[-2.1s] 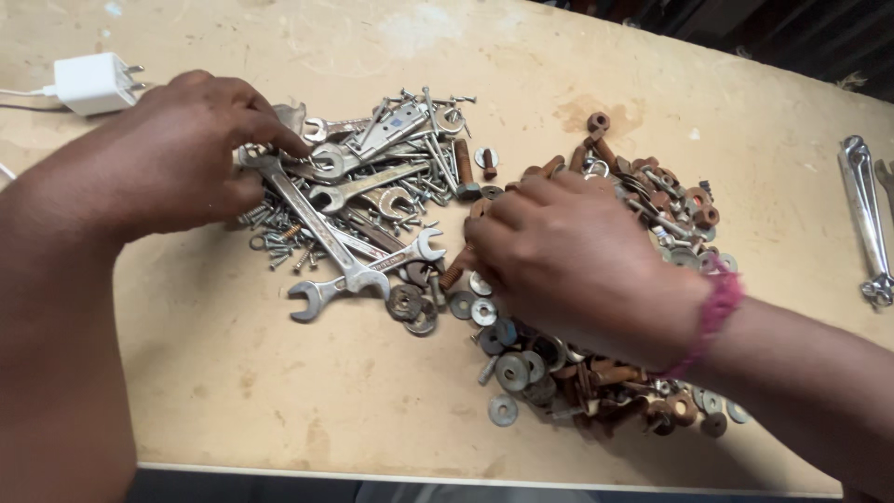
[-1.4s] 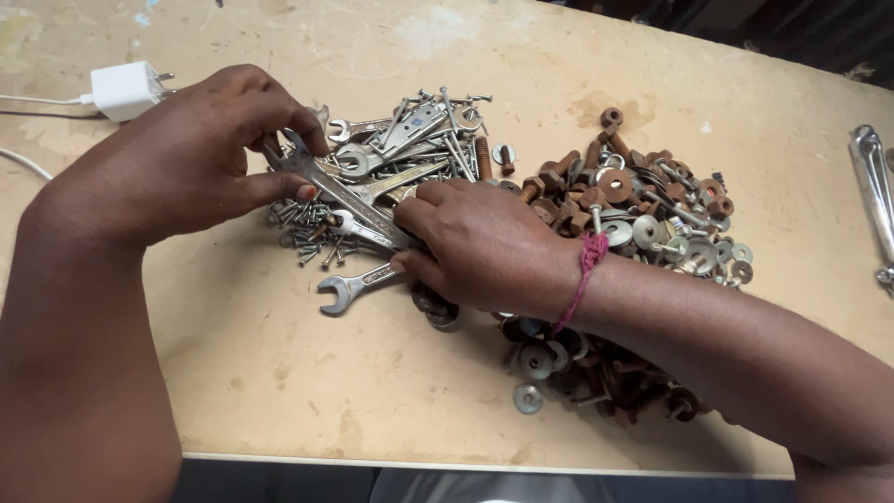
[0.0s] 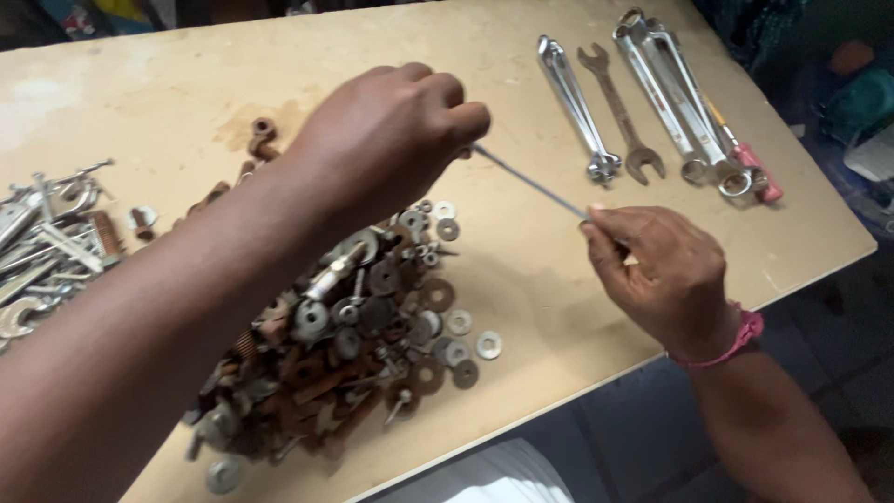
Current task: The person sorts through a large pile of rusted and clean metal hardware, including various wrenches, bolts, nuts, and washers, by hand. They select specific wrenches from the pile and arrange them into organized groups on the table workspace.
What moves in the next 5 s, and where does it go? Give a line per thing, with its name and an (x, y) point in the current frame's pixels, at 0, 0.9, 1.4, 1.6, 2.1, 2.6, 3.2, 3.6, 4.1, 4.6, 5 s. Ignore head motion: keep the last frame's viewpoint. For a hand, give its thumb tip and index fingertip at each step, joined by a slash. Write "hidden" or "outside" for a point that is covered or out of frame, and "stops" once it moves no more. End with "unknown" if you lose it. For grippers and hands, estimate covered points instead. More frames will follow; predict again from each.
large silver open-ended wrench: (531, 183) (606, 106) (614, 108) (607, 106) (612, 109) stops
left hand: (467, 138)/(457, 133) (611, 179)/(594, 167) (612, 188)/(583, 169) (629, 175)/(588, 166) (619, 163)/(610, 134) (576, 159)/(562, 151) outside outside outside outside outside
right hand: (589, 228)/(601, 219) (635, 152)/(647, 150) (633, 171)/(642, 135) (635, 174)/(638, 134) (641, 172)/(646, 134) (672, 143)/(671, 119) (504, 206)/(503, 192) (284, 290)/(289, 268) (72, 310)/(49, 280) (0, 305)/outside (19, 311)/outside

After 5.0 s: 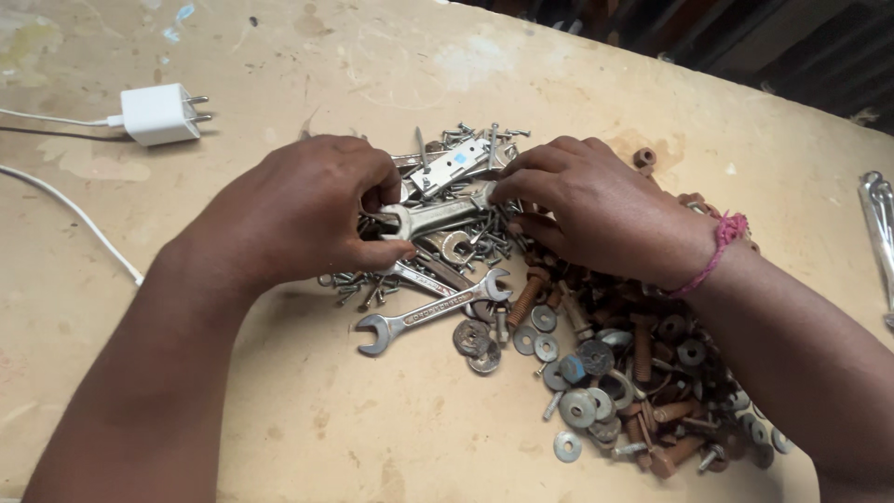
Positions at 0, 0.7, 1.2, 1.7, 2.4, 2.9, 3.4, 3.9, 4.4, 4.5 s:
short dull steel open-ended wrench: (441, 212) (462, 184) (481, 172) (567, 206) (813, 292) outside outside outside outside outside
left hand: (403, 255)/(387, 200) (417, 175)/(429, 140) (425, 151)/(418, 102) (502, 210)/(503, 141) (769, 284)/(774, 205) outside outside outside outside outside
right hand: (516, 227)/(495, 199) (509, 217)/(492, 188) (547, 201)/(536, 184) (654, 238)/(626, 219) (839, 346)/(808, 307) outside outside outside outside outside

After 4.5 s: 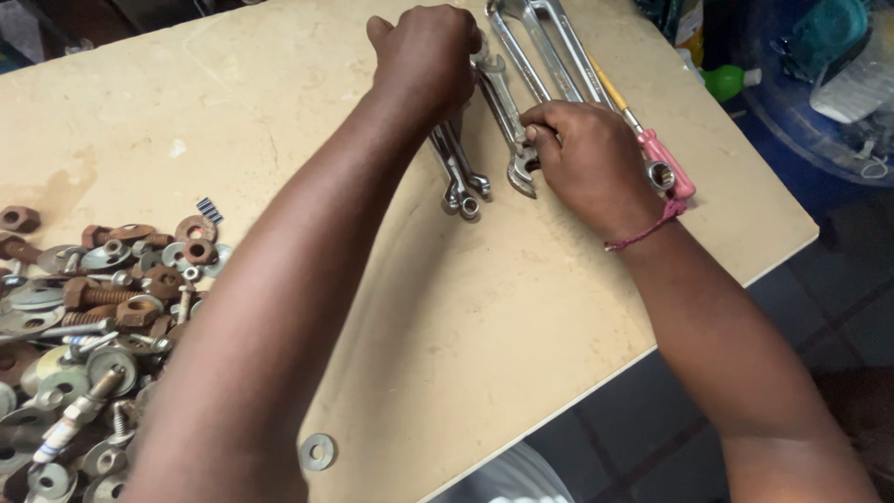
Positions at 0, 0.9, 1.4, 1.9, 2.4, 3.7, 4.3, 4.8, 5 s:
left hand: (458, 72)/(473, 55) outside outside outside outside outside outside outside outside
right hand: (530, 129)/(525, 122) (203, 307)/(218, 289) outside outside outside outside outside outside outside

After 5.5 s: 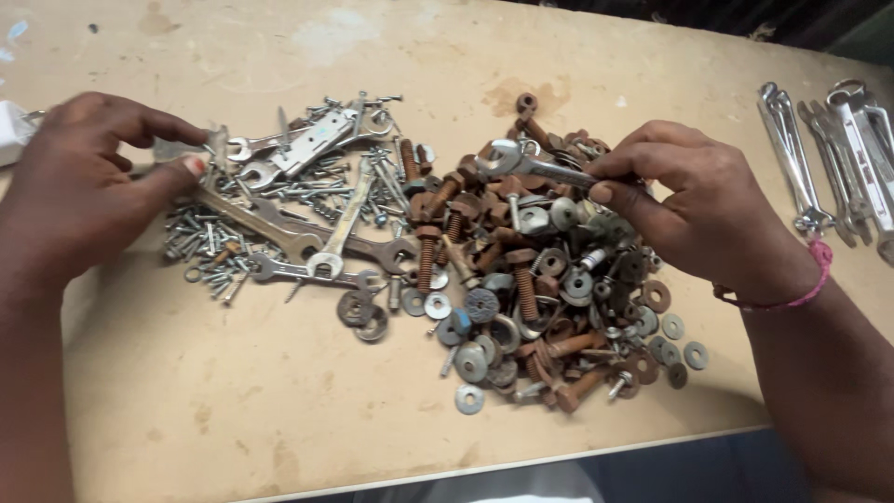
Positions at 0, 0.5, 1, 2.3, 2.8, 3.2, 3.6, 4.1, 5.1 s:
shiny chrome open-ended wrench: (553, 170) (616, 178) (709, 202) (890, 176) (858, 173) stops
large brass-toned open-ended wrench: (243, 217) hidden hidden hidden hidden hidden hidden (283, 236) (283, 236)
dark rusty open-ended wrench: (335, 238) (335, 238) (335, 238) (335, 238) (335, 238) (335, 238) (335, 238) (335, 238) (390, 245)
left hand: (198, 165)/(195, 137) (349, 181)/(342, 162) (586, 190)/(583, 162) unknown
right hand: (593, 194)/(588, 175) (665, 213)/(657, 201) (766, 242)/(746, 233) outside outside outside (846, 234)/(849, 222) (633, 227)/(640, 213) (393, 268)/(420, 242)

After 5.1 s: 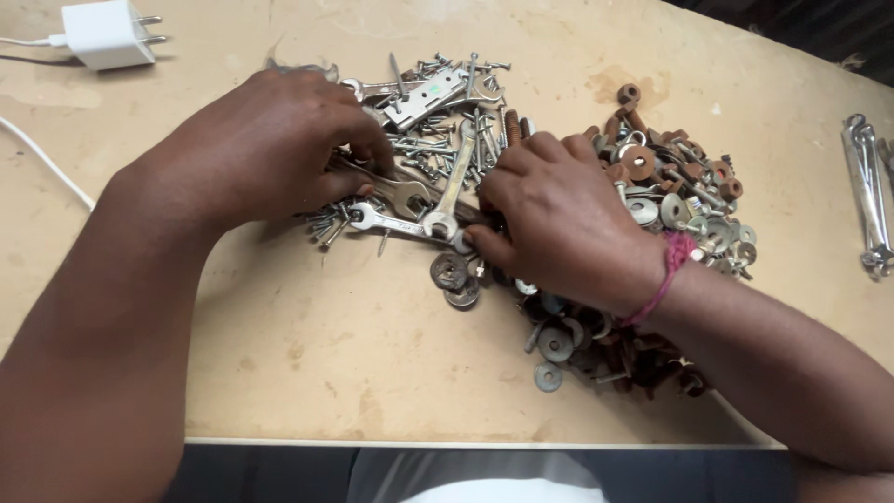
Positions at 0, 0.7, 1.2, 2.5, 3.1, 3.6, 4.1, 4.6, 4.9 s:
dark rusty open-ended wrench: (461, 211) (494, 174) (602, 186) (882, 223) outside outside outside stops
left hand: (358, 189)/(375, 163) (365, 182)/(361, 151) (386, 168)/(387, 144) outside outside outside outside (789, 144)/(802, 126) (482, 41)/(477, 21)
right hand: (474, 234)/(502, 213) (560, 186)/(572, 191) (700, 187)/(685, 196) outside outside outside outside outside (833, 275)/(838, 272)

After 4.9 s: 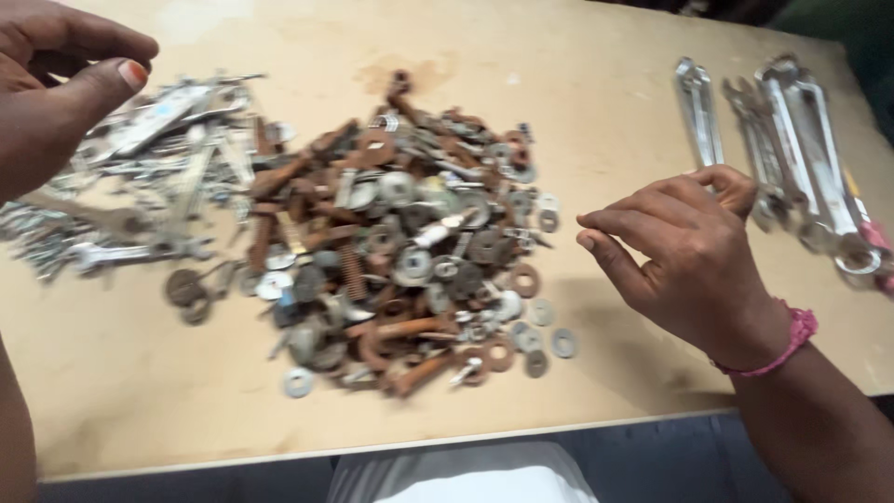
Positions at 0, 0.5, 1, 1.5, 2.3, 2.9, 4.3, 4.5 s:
small chrome open-ended wrench: (186, 139) (186, 139) (186, 139) (186, 139) (186, 139) (154, 162) (266, 90) (302, 104)
pile of small silver screws: (140, 175) (140, 175) (140, 175) (140, 175) (140, 175) (140, 175) (171, 194) (171, 194)
left hand: (137, 66)/(142, 46) (77, 152)/(76, 121) (46, 185)/(57, 157) (3, 184)/(27, 163) (63, 149)/(80, 132) (66, 170)/(85, 155) (96, 125)/(168, 114) (70, 136)/(122, 100)
right hand: (582, 237)/(592, 233) (345, 224)/(360, 213) (226, 227)/(226, 202) (167, 212)/(157, 197) (128, 184)/(103, 127) (122, 203)/(111, 180) (187, 39)/(190, 47) (235, 50)/(234, 54)

